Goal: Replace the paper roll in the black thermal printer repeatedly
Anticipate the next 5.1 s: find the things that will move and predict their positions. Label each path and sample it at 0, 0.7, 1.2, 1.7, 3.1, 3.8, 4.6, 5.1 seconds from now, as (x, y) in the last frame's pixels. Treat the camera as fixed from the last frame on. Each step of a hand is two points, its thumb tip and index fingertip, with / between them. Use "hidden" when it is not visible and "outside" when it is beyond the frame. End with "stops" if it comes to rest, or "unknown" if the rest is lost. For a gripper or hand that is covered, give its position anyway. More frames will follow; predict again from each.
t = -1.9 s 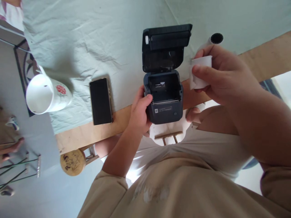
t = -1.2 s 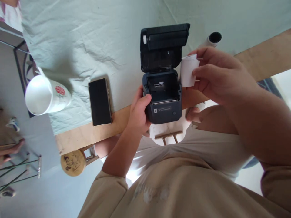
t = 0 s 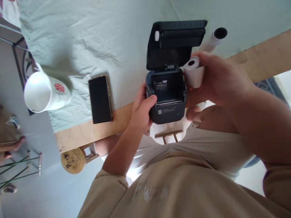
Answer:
thick white paper roll: (194, 71) (194, 70) (202, 69) hidden (173, 88) (173, 89) (173, 90) (170, 91)
left hand: (155, 93)/(153, 83) (152, 90)/(152, 83) (146, 89)/(149, 83) (155, 90)/(152, 83) (158, 91)/(157, 84) stops
right hand: (195, 53)/(188, 65) (193, 81)/(190, 67) (189, 75)/(196, 51) unknown

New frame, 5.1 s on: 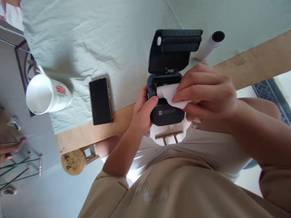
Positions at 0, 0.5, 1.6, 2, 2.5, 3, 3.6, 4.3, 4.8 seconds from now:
left hand: (158, 93)/(155, 86) (165, 102)/(156, 84) (169, 108)/(148, 76) (168, 107)/(150, 77) (166, 102)/(151, 77) (168, 109)/(148, 77) (166, 106)/(150, 77) stops
right hand: (179, 103)/(177, 101) (179, 114)/(172, 105) (179, 90)/(181, 62) (174, 95)/(174, 72) (172, 100)/(170, 78) (177, 92)/(175, 72) (177, 93)/(174, 77) (177, 92)/(172, 81) (186, 82)/(186, 61)

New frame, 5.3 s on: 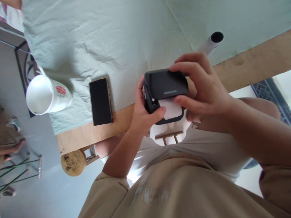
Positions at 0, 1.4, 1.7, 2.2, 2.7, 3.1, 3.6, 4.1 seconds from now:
thick white paper roll: (170, 108) (172, 111) (172, 112) (167, 112) (165, 114) (169, 113) (168, 112) (167, 95)
left hand: (165, 108)/(145, 77) (155, 96)/(147, 76) (144, 88)/(148, 77) (139, 88)/(150, 87) (138, 89)/(149, 88) (140, 87)/(153, 84) (142, 89)/(152, 84) (145, 90)/(153, 84)
right hand: (174, 101)/(168, 71) (171, 100)/(165, 78) (170, 102)/(165, 79) (168, 113)/(162, 76) (169, 117)/(163, 81) (174, 106)/(164, 77) (172, 109)/(167, 75) (196, 80)/(203, 66)

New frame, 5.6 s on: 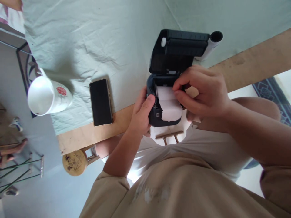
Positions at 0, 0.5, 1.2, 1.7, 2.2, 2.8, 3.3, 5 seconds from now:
left hand: (149, 92)/(156, 85) (148, 92)/(156, 85) (149, 92)/(156, 85) (150, 92)/(155, 85) (151, 93)/(156, 86) (151, 92)/(156, 86) (151, 92)/(156, 86) (160, 98)/(157, 87)
right hand: (176, 91)/(176, 92) (178, 90)/(178, 91) (178, 90)/(178, 92) (177, 91)/(177, 92) (177, 92)/(177, 93) (176, 94)/(176, 93) (176, 94)/(176, 93) (187, 85)/(184, 81)

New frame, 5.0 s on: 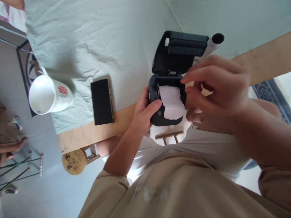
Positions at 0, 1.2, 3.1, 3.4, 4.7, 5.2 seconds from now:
thick white paper roll: (171, 97) (221, 56) (198, 69) stops
thin white paper roll with wide black core: (211, 47) (211, 47) hidden (208, 90) (172, 92) (170, 96)
left hand: (161, 98)/(158, 87) (157, 95)/(155, 87) (156, 96)/(154, 87) (156, 94)/(154, 85) (159, 96)/(157, 86) (159, 96)/(157, 88)
right hand: (188, 86)/(185, 82) (210, 59)/(198, 58) unknown

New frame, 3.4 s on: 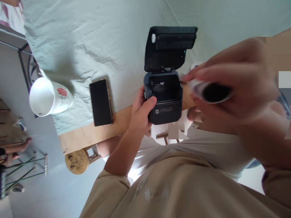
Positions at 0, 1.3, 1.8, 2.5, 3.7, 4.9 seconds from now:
thin white paper roll with wide black core: (207, 90) (171, 92) (169, 96) (167, 94) stops
left hand: (154, 94)/(153, 85) (157, 96)/(156, 86) (157, 97)/(155, 88) (156, 97)/(156, 87) (158, 98)/(156, 87) (159, 98)/(157, 88)
right hand: (189, 99)/(179, 82) (181, 96)/(179, 94) (174, 120)/(176, 111) (172, 108)/(168, 98) (173, 109)/(167, 102) (172, 111)/(166, 102)

